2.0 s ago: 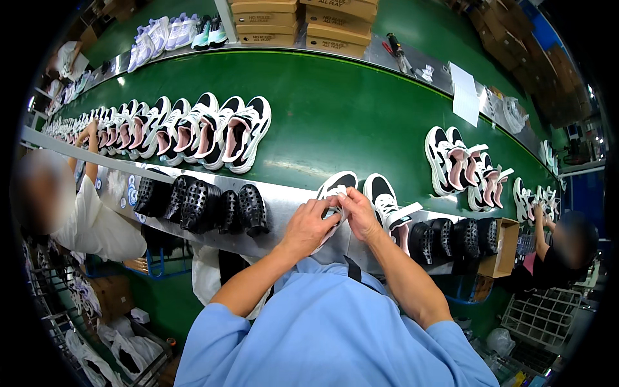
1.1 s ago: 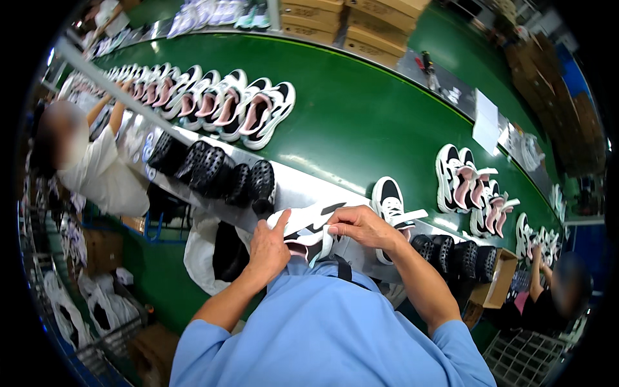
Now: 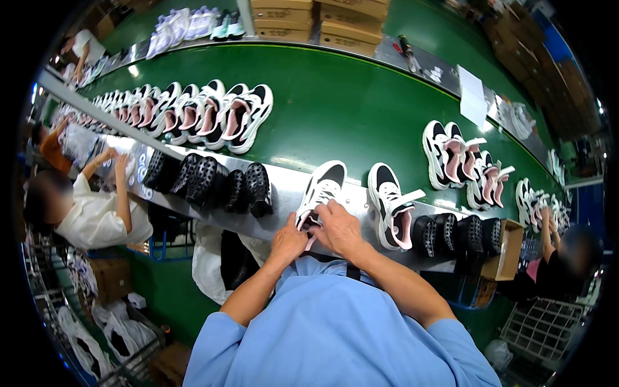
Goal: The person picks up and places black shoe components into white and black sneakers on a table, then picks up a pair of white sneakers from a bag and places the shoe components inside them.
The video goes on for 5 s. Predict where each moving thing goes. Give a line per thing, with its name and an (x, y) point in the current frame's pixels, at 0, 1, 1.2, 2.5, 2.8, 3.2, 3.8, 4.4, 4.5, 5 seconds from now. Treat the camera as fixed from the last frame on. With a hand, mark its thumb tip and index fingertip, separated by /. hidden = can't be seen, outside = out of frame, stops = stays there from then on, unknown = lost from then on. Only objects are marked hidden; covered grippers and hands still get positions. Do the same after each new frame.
white and black sneaker: (320, 198) (321, 201) (321, 201) (321, 201) (321, 201) (321, 201) (334, 198) (297, 124) (274, 122) (269, 127)
white and black sneaker: (390, 205) (388, 213) (387, 210) (385, 213) (380, 212) (381, 210) (370, 209) (331, 134) (308, 131) (304, 130)
white and black sneaker: (437, 155) (437, 155) (437, 155) (437, 155) (437, 155) (437, 155) (437, 155) (433, 155) (430, 155) (389, 201)
white and black sneaker: (458, 153) (458, 153) (458, 153) (458, 153) (458, 153) (458, 153) (458, 153) (455, 152) (453, 152) (423, 198)
left hand: (300, 234)/(293, 215) (364, 216)/(359, 211) (374, 232)/(363, 230) (369, 223)/(360, 229) (366, 221)/(359, 226) (369, 231)/(363, 229) (327, 248)/(340, 241) (309, 167)/(314, 155) (285, 165)/(290, 155) (405, 183)/(394, 150)
right hand: (316, 226)/(321, 212) (375, 230)/(378, 212) (376, 233)/(388, 221) (386, 202)/(386, 211) (380, 221)/(379, 228) (379, 234)/(381, 233) (367, 232)/(371, 228) (444, 169)/(457, 169) (441, 168)/(452, 166) (405, 211)/(409, 208)

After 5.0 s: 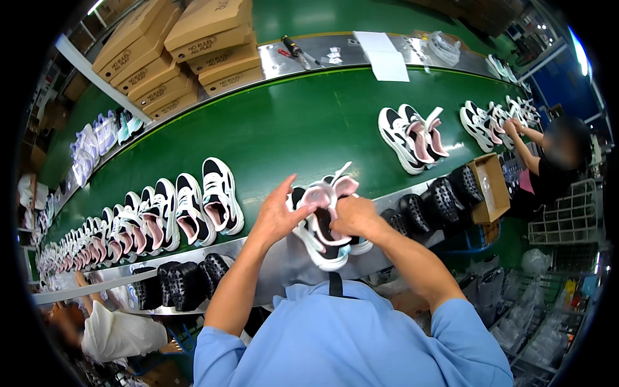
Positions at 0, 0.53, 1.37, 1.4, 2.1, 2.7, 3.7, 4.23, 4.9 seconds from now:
white and black sneaker: (316, 227) (315, 244) (312, 244) (310, 244) (313, 239) (312, 238) (314, 236) (322, 231) (321, 230)
white and black sneaker: (346, 208) (351, 230) (350, 230) (348, 231) (355, 226) (347, 225) (356, 223) stops
black perforated shoe insert: hidden (452, 202) (444, 215) (425, 226) hidden hidden hidden hidden hidden
black perforated shoe insert: hidden hidden hidden hidden hidden (186, 290) (158, 290) (319, 294) (337, 252)
left hand: (313, 209)/(292, 178) (343, 222)/(338, 222) (338, 211)/(325, 219) (337, 210)/(324, 219) (355, 234)/(355, 198) (314, 265)/(298, 251) (182, 309)/(166, 311) (321, 265)/(312, 253) (324, 230)/(327, 224)
right hand: (338, 227)/(344, 220) (379, 242)/(392, 236) (446, 241)/(454, 239) (430, 251)/(439, 248) (360, 246)/(373, 231) (352, 230)/(360, 224) (317, 280)/(322, 269) (326, 295)/(326, 282) (345, 259)/(352, 251)

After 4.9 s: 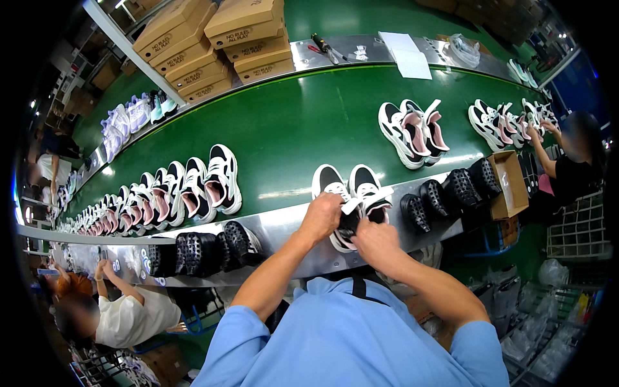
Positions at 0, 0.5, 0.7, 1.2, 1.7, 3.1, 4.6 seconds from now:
white and black sneaker: (334, 204) (325, 210) (330, 212) (330, 207) (310, 207) (225, 177) (225, 177)
white and black sneaker: (370, 201) (370, 201) (370, 201) (370, 201) (342, 204) (249, 170) (249, 170)
white and black sneaker: (425, 131) (425, 131) (425, 131) (425, 131) (425, 131) (425, 131) (364, 192)
black perforated shoe insert: hidden hidden hidden hidden hidden (473, 183) (377, 210)
left hand: (337, 208)/(341, 202) (326, 205)/(328, 202) (326, 210)/(328, 206) (326, 228)/(319, 217) (354, 255)/(350, 236) (333, 196)/(327, 164) (372, 207)/(372, 202)
right hand: (356, 238)/(364, 230) (332, 230)/(338, 224) (331, 229)/(341, 225) (360, 226)/(369, 212) (360, 217)/(362, 199) (441, 219)/(450, 211) (370, 215)/(380, 212)

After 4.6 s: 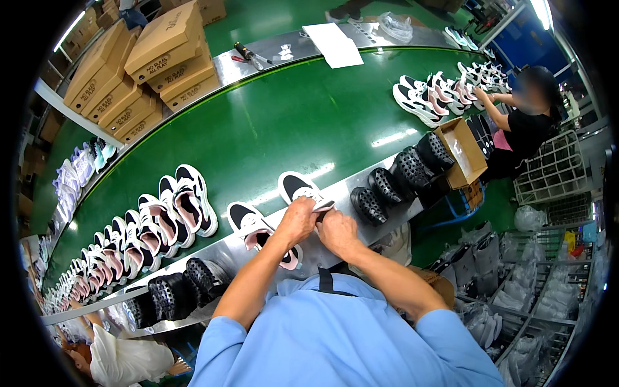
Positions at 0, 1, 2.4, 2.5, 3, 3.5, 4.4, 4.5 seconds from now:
white and black sneaker: (261, 233) (280, 222) (274, 225) (274, 225) (278, 223) (276, 238) (272, 240) (270, 240)
black perforated shoe insert: hidden (165, 298) (279, 281) (285, 278) (302, 252) hidden hidden hidden
left hand: (317, 214)/(316, 208) (285, 247)/(271, 231) (269, 253)/(258, 242) (274, 249)/(270, 243) (276, 223)/(277, 220) (285, 228)/(287, 225) (279, 260)/(265, 245) (270, 260)/(259, 248)
right hand: (316, 222)/(326, 216) (312, 219)/(324, 213) (283, 289)/(280, 280) (294, 282)/(302, 256) (317, 254)/(331, 244) (300, 240)/(299, 228) (284, 242)/(267, 228) (288, 243)/(271, 238)

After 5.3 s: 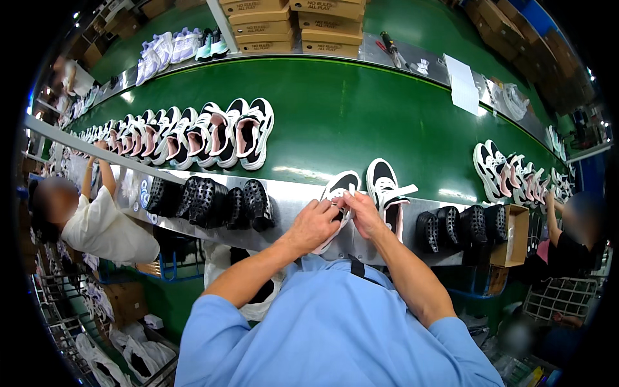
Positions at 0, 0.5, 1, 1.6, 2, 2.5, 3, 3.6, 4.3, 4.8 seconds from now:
white and black sneaker: (335, 206) (332, 211) (314, 243) (314, 257) (315, 257) (311, 211) (318, 207) stops
left hand: (331, 229)/(332, 226) (314, 243)/(310, 224) (286, 252)/(290, 221) (286, 259)/(301, 233) (283, 260)/(290, 238) (304, 229)/(297, 214) (359, 235)/(351, 227) (365, 211)/(362, 205) (372, 228)/(379, 221) (369, 227)/(358, 228)
right hand: (346, 192)/(339, 201) (337, 211)/(336, 212) (331, 240)/(334, 238) (318, 261)/(327, 257) (321, 240)/(325, 236) (326, 242)/(338, 236) (404, 220)/(414, 215) (370, 226)/(368, 211) (368, 227)/(372, 235) (362, 235)/(364, 236)

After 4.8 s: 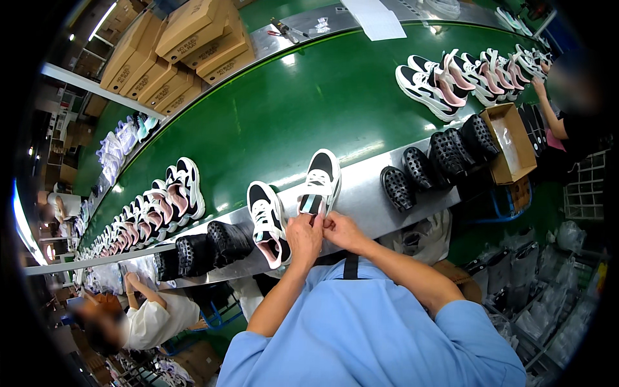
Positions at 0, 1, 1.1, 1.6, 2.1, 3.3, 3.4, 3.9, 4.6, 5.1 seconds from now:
white and black sneaker: (268, 223) (268, 223) (268, 223) (268, 223) (260, 217) (235, 179) (235, 179) hidden hidden hidden
white and black sneaker: (318, 190) (316, 194) (312, 193) (310, 193) (289, 207) (252, 155) (252, 155) hidden hidden hidden
left hand: (321, 217)/(313, 222) (311, 214)/(312, 218) (312, 217)/(310, 219) (294, 226)/(293, 215) (278, 265)/(281, 246) (315, 233)/(324, 213) (326, 240)/(336, 218) (332, 247)/(345, 220) (326, 246)/(341, 221) (317, 247)/(328, 221)
right hand: (320, 226)/(327, 225) (322, 212)/(328, 220) (325, 214)/(331, 217) (314, 214)/(320, 204) (291, 230)/(302, 221) (426, 312)/(420, 308) (416, 292)/(412, 291) (396, 245)/(399, 237) (378, 217)/(380, 212) (385, 225)/(384, 226)

